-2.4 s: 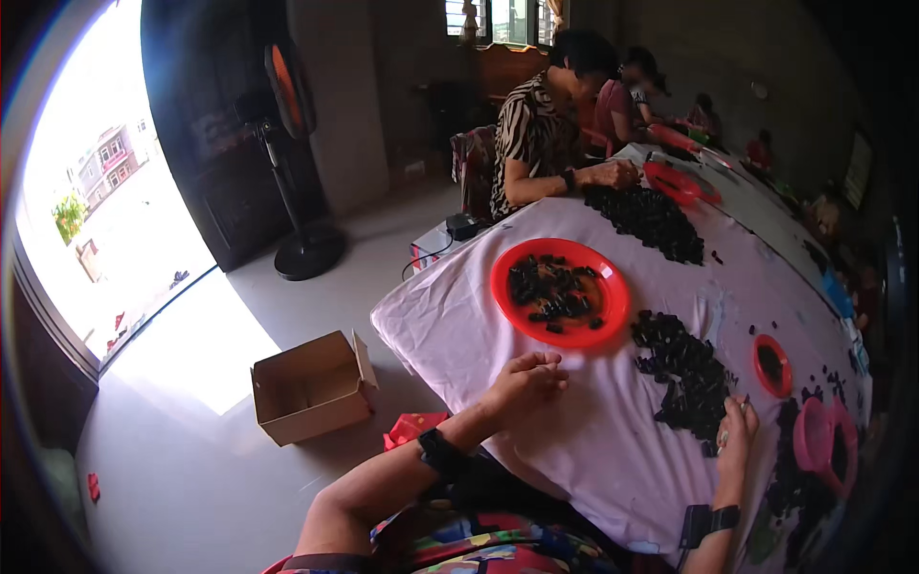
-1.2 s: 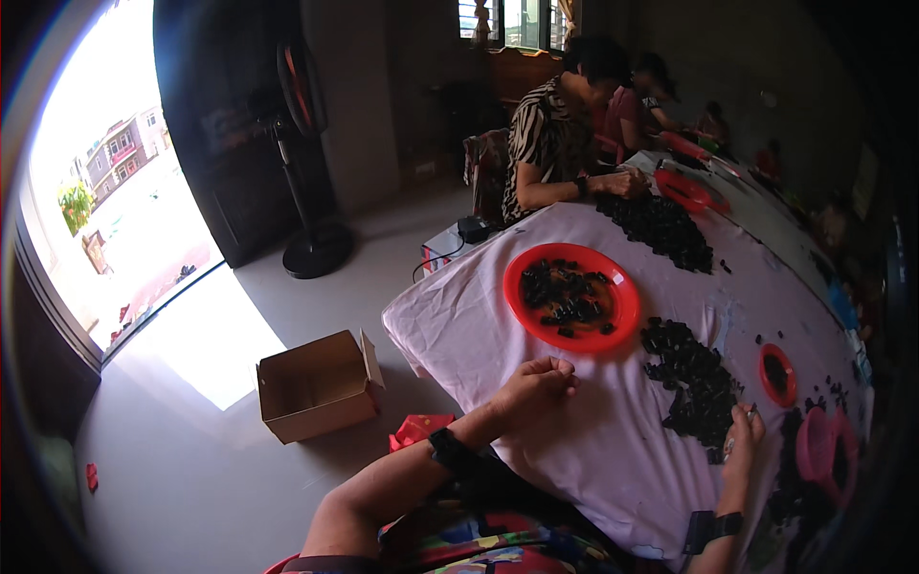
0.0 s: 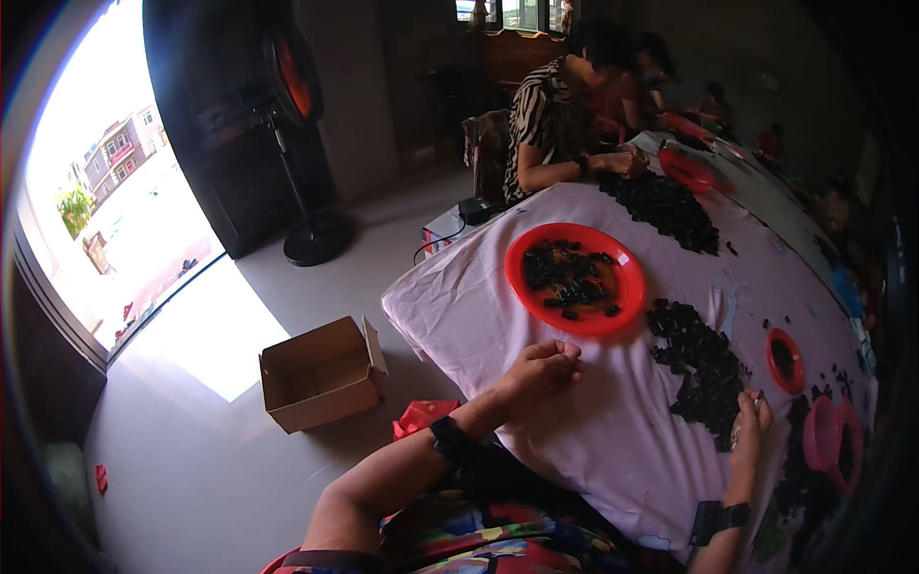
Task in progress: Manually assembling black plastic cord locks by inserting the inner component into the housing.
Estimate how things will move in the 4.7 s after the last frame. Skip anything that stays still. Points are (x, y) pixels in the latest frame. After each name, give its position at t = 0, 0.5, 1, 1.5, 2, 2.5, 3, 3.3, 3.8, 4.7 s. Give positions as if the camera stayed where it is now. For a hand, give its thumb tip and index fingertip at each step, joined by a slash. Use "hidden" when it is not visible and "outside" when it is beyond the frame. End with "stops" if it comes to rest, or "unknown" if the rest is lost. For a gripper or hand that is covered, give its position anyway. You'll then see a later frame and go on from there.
small metal blade tool: (738, 429) (737, 426) (742, 401) (719, 405) (696, 404) (704, 373) (709, 368) (704, 371) (702, 376) (695, 379)
black plastic cord lock: hidden hidden hidden hidden (674, 405) (675, 357) (684, 347) (681, 353) (685, 369) (656, 342)
left hand: (574, 359)/(576, 357) (574, 356)/(576, 356) (572, 352)/(575, 356) (610, 382)/(612, 386) (620, 415)/(616, 422) (667, 363)/(669, 365) (675, 346)/(685, 348) (680, 345)/(689, 350) (683, 361)/(694, 363) (652, 334)/(663, 335)
right hand: (745, 394)/(743, 395) (744, 393)/(742, 393) (725, 393)/(727, 393) (706, 403)/(705, 404) (690, 394)/(685, 397) (684, 366)/(684, 360) (689, 362)/(696, 357) (677, 373)/(696, 370) (672, 381)/(696, 376) (682, 376)/(684, 381)

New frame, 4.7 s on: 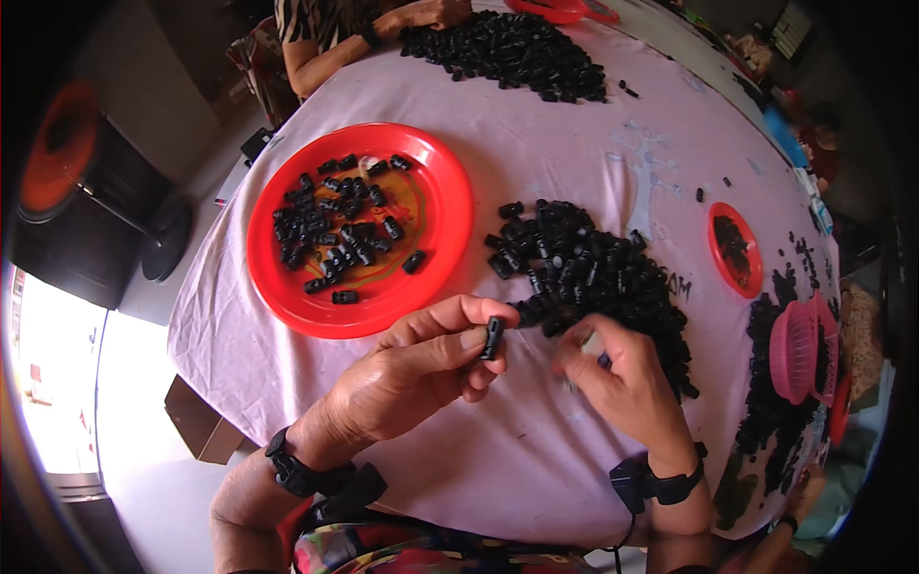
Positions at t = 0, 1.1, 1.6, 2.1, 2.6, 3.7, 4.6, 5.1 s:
small metal blade tool: (593, 349) (597, 356) (595, 358) (595, 359) (594, 358) (618, 355) (628, 355) (613, 371)
black plastic cord lock: (491, 339) (570, 346) (570, 350) (570, 351) (571, 352) (575, 346) (575, 346) (564, 343)
left hand: (476, 332)/(509, 313) (558, 337)/(587, 327) (561, 348)/(584, 332) (562, 346)/(587, 335) (561, 348)/(586, 336) (560, 344)/(580, 332) (553, 333)/(573, 330) (558, 344)/(576, 332)
right hand: (568, 349)/(575, 350) (548, 379)/(587, 355) (546, 383)/(590, 358) (545, 385)/(589, 356) (546, 380)/(591, 358) (568, 366)/(595, 340) (584, 357)/(591, 335) (569, 368)/(581, 337)

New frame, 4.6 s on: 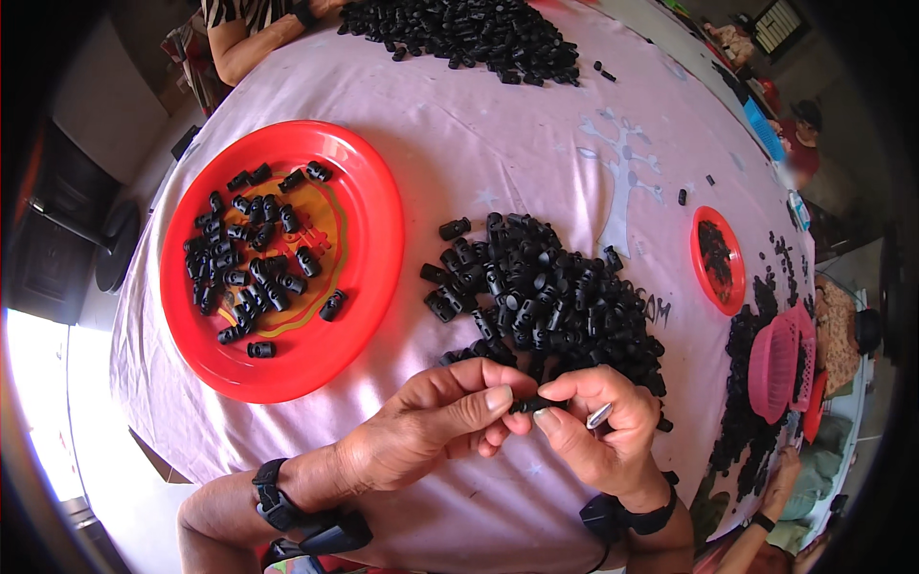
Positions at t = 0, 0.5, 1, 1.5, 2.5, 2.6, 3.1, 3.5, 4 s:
small metal blade tool: (596, 416) (577, 438) (556, 474) (556, 424) (582, 438) (583, 434) (554, 421) stops
left hand: (504, 396)/(530, 383) (511, 407)/(534, 385) (511, 407)/(531, 391) (515, 414)/(544, 397) (511, 409)/(536, 400) (508, 406)/(532, 399) (514, 413)/(542, 403) stops
right hand: (543, 416)/(552, 392) (524, 430)/(540, 400) (521, 439)/(534, 417) (496, 453)/(547, 421) (509, 444)/(545, 405) (510, 443)/(553, 410) (495, 449)/(546, 420) stops

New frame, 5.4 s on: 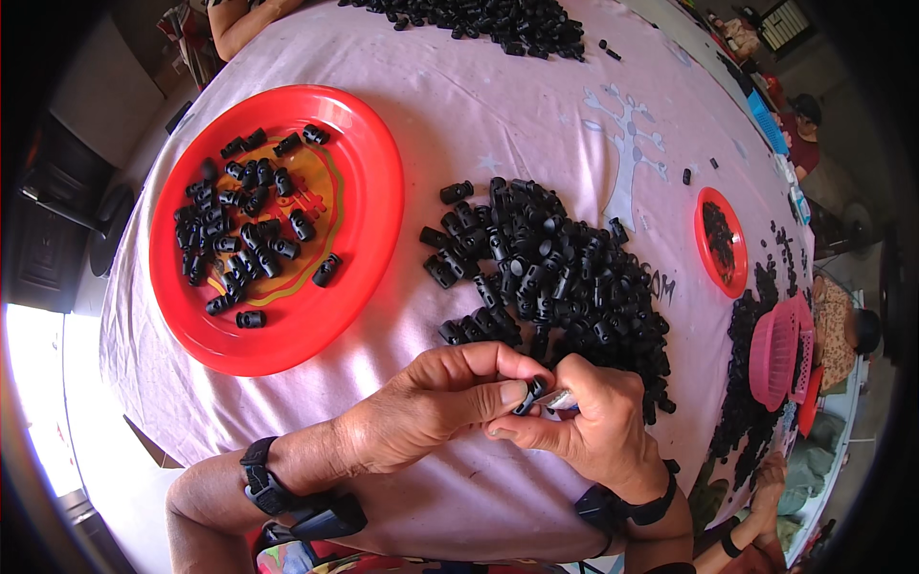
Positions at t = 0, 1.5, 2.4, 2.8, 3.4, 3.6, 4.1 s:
small metal blade tool: (559, 399) (556, 400) (588, 407) (581, 419) (597, 422) (599, 425) (591, 433)
left hand: (521, 392)/(545, 381) (523, 387)/(547, 379) (522, 387)/(538, 378) (514, 392)/(521, 386) (516, 389)/(538, 372) (515, 390)/(539, 371) (516, 395)/(549, 361)
right hand: (496, 429)/(560, 402) (495, 430)/(561, 402) (538, 403)/(548, 376) (533, 405)/(548, 388) (542, 405)/(559, 387) (544, 410)/(564, 391) (530, 421)/(553, 390)

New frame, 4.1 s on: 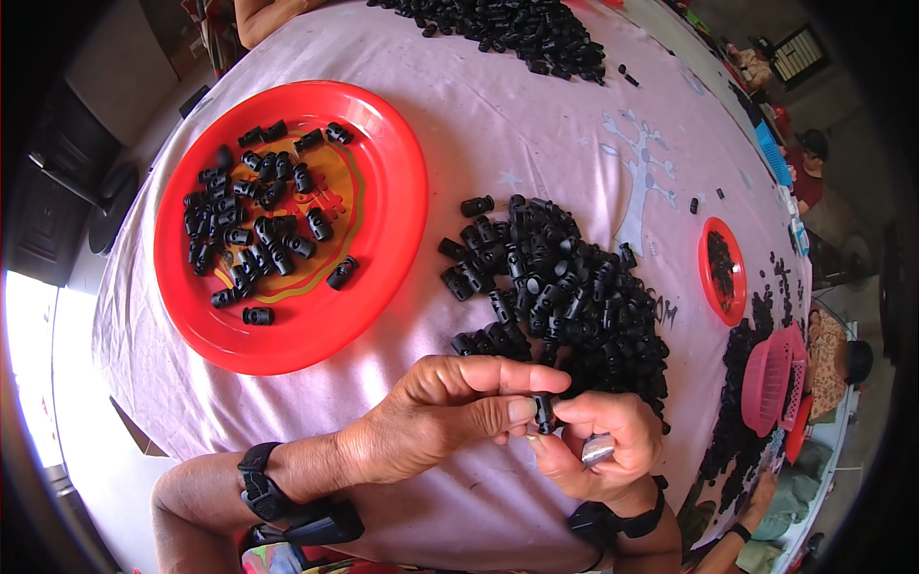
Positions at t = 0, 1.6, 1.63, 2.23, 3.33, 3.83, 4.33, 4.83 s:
small metal blade tool: (596, 449) (562, 421) (562, 420) (562, 419) (562, 424) (561, 425) (564, 434) (602, 444)
right hand: (536, 436)/(562, 407) (500, 449)/(556, 419) (499, 449)/(555, 419) (502, 441)/(558, 414) (499, 452)/(565, 421) (500, 454)/(565, 424) (504, 453)/(567, 431) (549, 426)/(562, 399)

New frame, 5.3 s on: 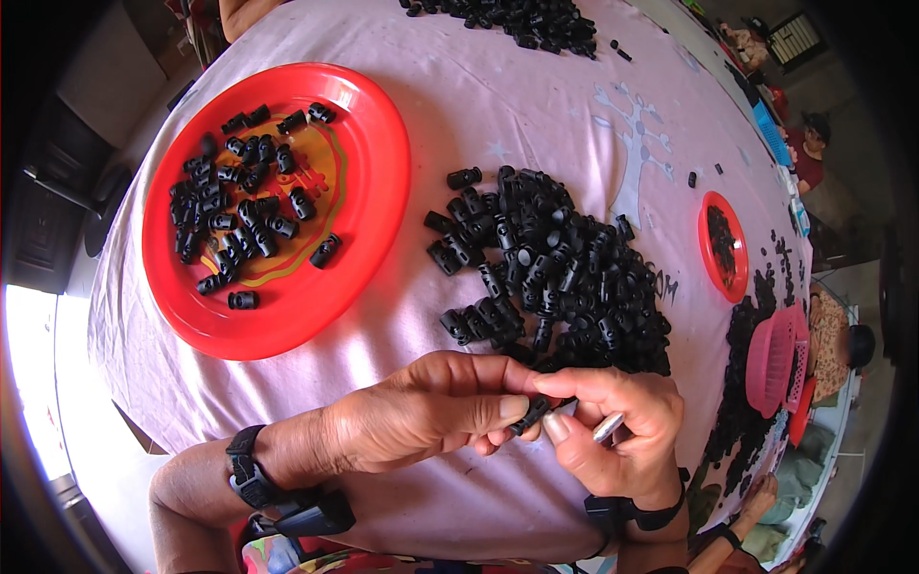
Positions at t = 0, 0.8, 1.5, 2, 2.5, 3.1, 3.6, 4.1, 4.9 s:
small metal blade tool: (605, 428) (602, 429) (589, 462) (566, 407) (561, 405) stops
black plastic cord lock: (531, 415) (535, 393) (529, 387) (526, 399) stops
left hand: (527, 408)/(548, 397) (520, 388)/(547, 371) (520, 375)/(554, 372) (528, 386)/(561, 375) (524, 387)/(556, 378) stops
right hand: (556, 414)/(551, 382) (544, 414)/(553, 387) (522, 425)/(551, 411) (505, 428)/(565, 406) (501, 434)/(561, 403) stops

